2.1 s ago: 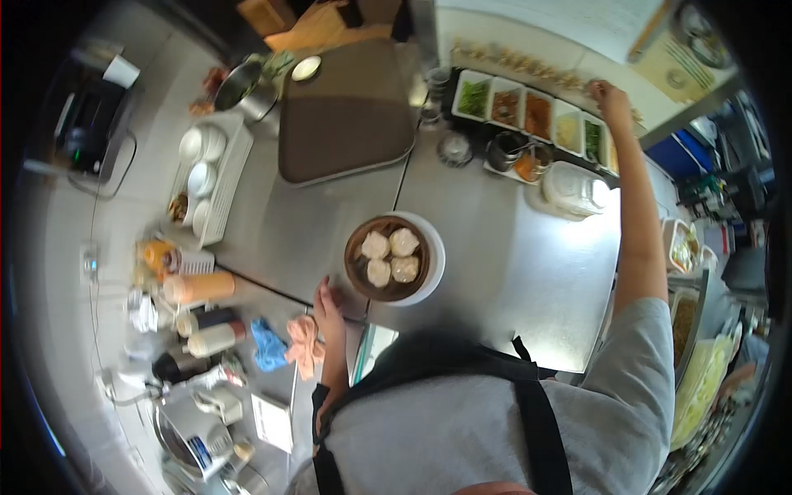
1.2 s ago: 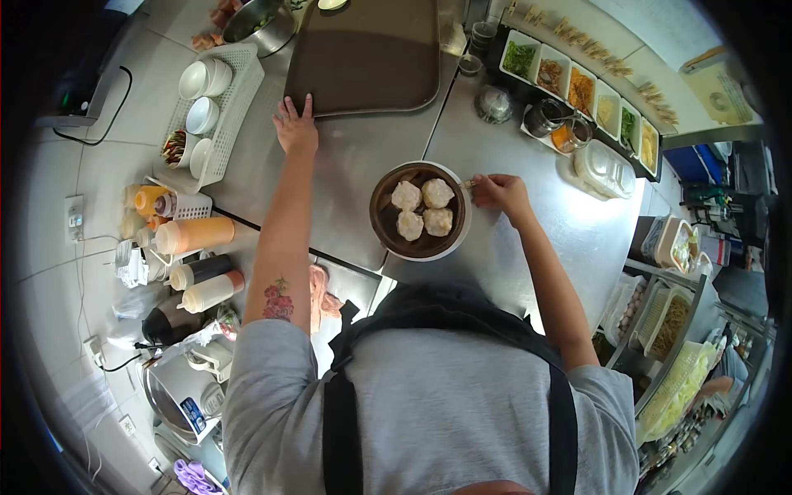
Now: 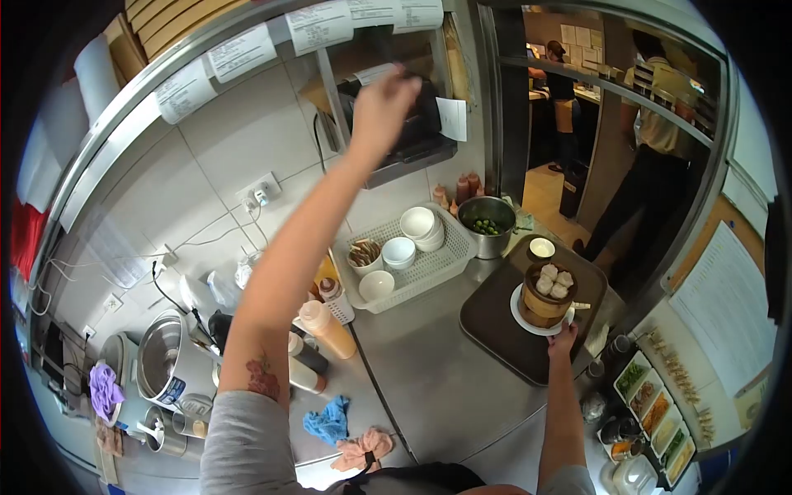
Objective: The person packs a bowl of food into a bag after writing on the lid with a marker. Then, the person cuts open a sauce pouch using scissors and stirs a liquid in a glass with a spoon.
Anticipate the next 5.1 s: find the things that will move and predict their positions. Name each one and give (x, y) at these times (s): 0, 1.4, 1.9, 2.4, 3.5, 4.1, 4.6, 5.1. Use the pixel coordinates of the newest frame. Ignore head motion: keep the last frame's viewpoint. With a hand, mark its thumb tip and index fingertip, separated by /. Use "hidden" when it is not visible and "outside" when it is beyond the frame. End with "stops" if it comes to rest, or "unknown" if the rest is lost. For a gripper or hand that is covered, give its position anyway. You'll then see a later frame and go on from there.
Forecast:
bamboo steamer of dumplings on a white plate: (546, 298) (508, 316) (508, 316) (508, 316) (508, 316) (508, 316) (508, 316) hidden
wooden clothespin: (580, 306) (567, 317) (567, 317) (567, 317) hidden hidden hidden hidden
white paper order ticket: (375, 74) (462, 396) (466, 396) (289, 270) (232, 269) (190, 384) outside outside
white paper order ticket: hidden hidden hidden hidden (352, 94) (128, 166) (129, 152) hidden
left hand: (419, 85)/(401, 74) (452, 413)/(455, 392) (452, 414)/(456, 392) (284, 277)/(288, 265) (253, 261)/(264, 259) (179, 361)/(183, 345) outside/(175, 472) unknown
right hand: (566, 317)/(565, 317) (469, 397)/(471, 396) (475, 394)/(484, 385) (443, 374)/(438, 375) (361, 105)/(378, 87) (130, 166)/(138, 149) (126, 148)/(134, 130) (66, 258)/(73, 230)

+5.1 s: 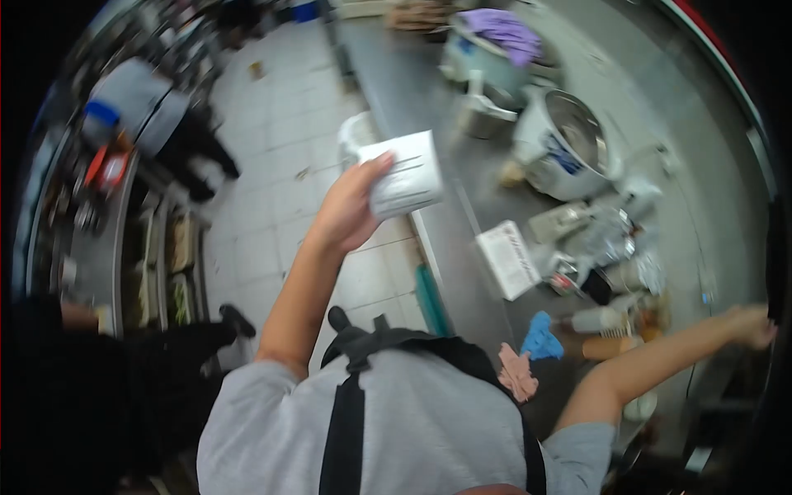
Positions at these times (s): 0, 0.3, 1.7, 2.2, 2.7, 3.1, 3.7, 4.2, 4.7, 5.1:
white paper order ticket: (402, 174) (264, 159) hidden hidden hidden hidden hidden hidden hidden hidden
white paper bowl of noodles: hidden hidden hidden (48, 226) (68, 276) (71, 275) (134, 230) (356, 204) (469, 182) (516, 230)
left hand: (388, 155)/(412, 154) (250, 144)/(273, 142) unknown

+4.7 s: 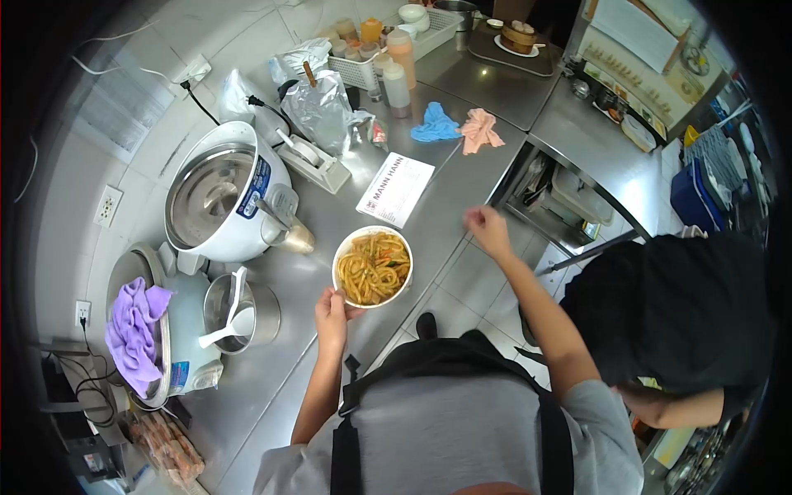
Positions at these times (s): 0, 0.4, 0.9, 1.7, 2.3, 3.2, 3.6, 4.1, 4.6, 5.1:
white paper bowl of noodles: (372, 267) (398, 187) (466, 79) (516, 96) (553, 61) (551, 99) (544, 103) (543, 104) stops
blue cloth: (434, 125) (429, 120) (522, 132) (535, 124) (606, 137) (608, 129) (584, 128) (567, 111) stops
left hand: (338, 290)/(350, 291) (358, 204)/(369, 209) (446, 89)/(452, 97) (507, 106)/(506, 110) (516, 51)/(514, 54) (522, 87)/(520, 90) (508, 101)/(501, 100) (527, 84)/(523, 84) (530, 86)/(525, 88) (537, 84)/(534, 86)
right hand: (465, 218)/(470, 214) (430, 130)/(428, 115) (530, 106)/(516, 111) (543, 109)/(538, 109) (610, 137)/(600, 135) (612, 105)/(607, 109) (588, 118)/(591, 117) (545, 84)/(543, 85) (547, 90)/(548, 90) (553, 94)/(556, 93)

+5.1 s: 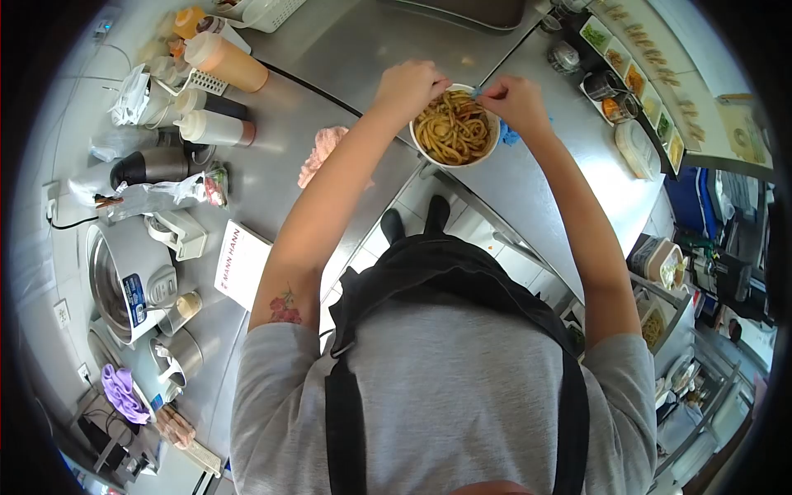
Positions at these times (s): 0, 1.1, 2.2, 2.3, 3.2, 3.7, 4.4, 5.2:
white paper bowl of noodles: (454, 126) (455, 116) (447, 108) (447, 108) (459, 119) (446, 143) (466, 129) (465, 128)
blue cloth: (509, 130) (518, 115) (509, 133) (508, 137) (509, 108) (505, 146) (513, 148) (511, 145)
left hand: (447, 84)/(444, 82) (424, 86)/(422, 87) (321, 184)/(313, 184) (317, 181)/(308, 180) (450, 74)/(445, 69) (402, 124)/(403, 109) (475, 166)/(448, 119) (471, 163)/(443, 108)
right hand: (482, 99)/(491, 95) (498, 122)/(506, 125) (517, 143)/(523, 139) (518, 135)/(525, 131) (495, 111)/(501, 118) (509, 157)/(509, 153) (505, 154)/(494, 137) (516, 149)/(507, 133)

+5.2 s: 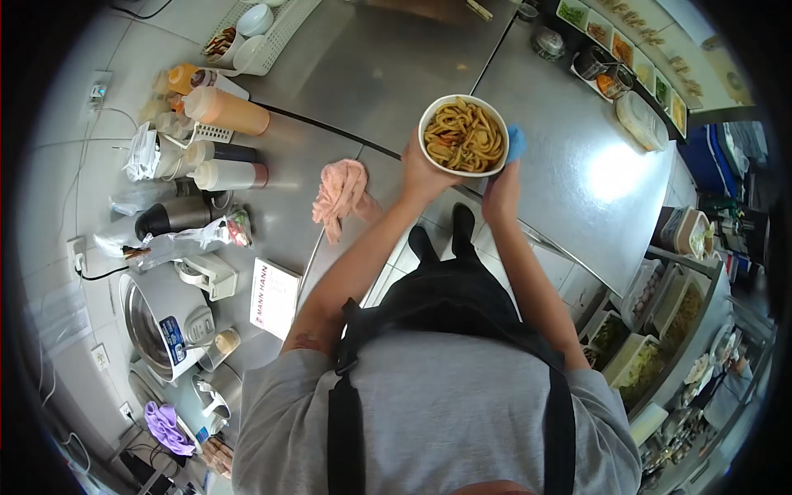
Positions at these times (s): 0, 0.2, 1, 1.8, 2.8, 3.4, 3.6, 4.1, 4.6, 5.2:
wooden clothespin: (479, 10) (479, 10) (479, 10) (479, 10) (476, 4) (687, 54) (670, 47) hidden hidden hidden
white paper bowl of noodles: (463, 136) (459, 119) (450, 102) (449, 111) stops
blue cloth: (515, 144) (483, 166) (480, 221) (467, 158) (530, 151) stops
pink cloth: (343, 194) (343, 194) (343, 194) (343, 194) (354, 184) (350, 159) (349, 150) (332, 156) (317, 157) (319, 157)
left hand: (475, 170)/(437, 121) (461, 175)/(443, 141) (427, 148)/(391, 102) (471, 149)/(436, 108) (338, 178)/(332, 188) (397, 101)/(396, 93) (337, 145)/(325, 134) (358, 167)/(345, 170) (314, 162)/(318, 176) (317, 161)/(318, 177)
right hand: (516, 147)/(506, 133) (487, 171)/(476, 161) (497, 213)/(493, 196) (470, 159)/(480, 149) (480, 14)/(486, 12) (686, 62)/(687, 59) (670, 53)/(672, 52) (543, 153)/(554, 147) (505, 250)/(501, 246) (567, 222)/(566, 218)

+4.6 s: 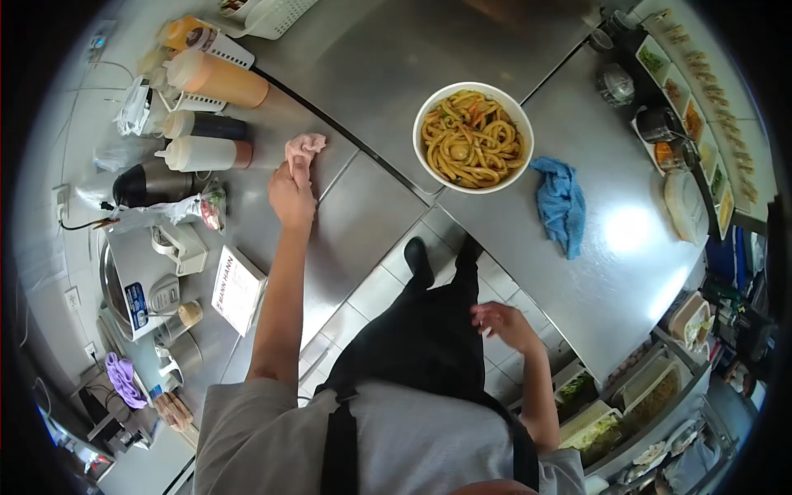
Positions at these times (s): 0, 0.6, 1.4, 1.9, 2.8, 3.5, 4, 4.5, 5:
white paper bowl of noodles: (473, 137) (473, 137) (473, 137) (473, 137) (467, 142) (424, 170) (208, 281) (165, 319) (165, 319)
pink cloth: (304, 152) (307, 152) (311, 153) (298, 170) stops
clear plastic lid: hidden hidden hidden (502, 322) (463, 141) (414, 175) (203, 286) (167, 314) (167, 314)
left hand: (298, 159)/(302, 174) (301, 159)/(301, 176) (314, 160)/(293, 153) (283, 179)/(268, 167) (449, 84)/(445, 81) (384, 162)/(373, 143) (211, 276)/(208, 263) (168, 291)/(182, 283) (168, 281)/(183, 279)
right hand: (492, 310)/(489, 301) (571, 282)/(570, 276) (580, 295)/(581, 287) (525, 334)/(521, 310) (497, 134)/(496, 91) (468, 167)/(464, 125) (234, 237)/(226, 206) (168, 265)/(179, 257) (210, 355)/(215, 348)

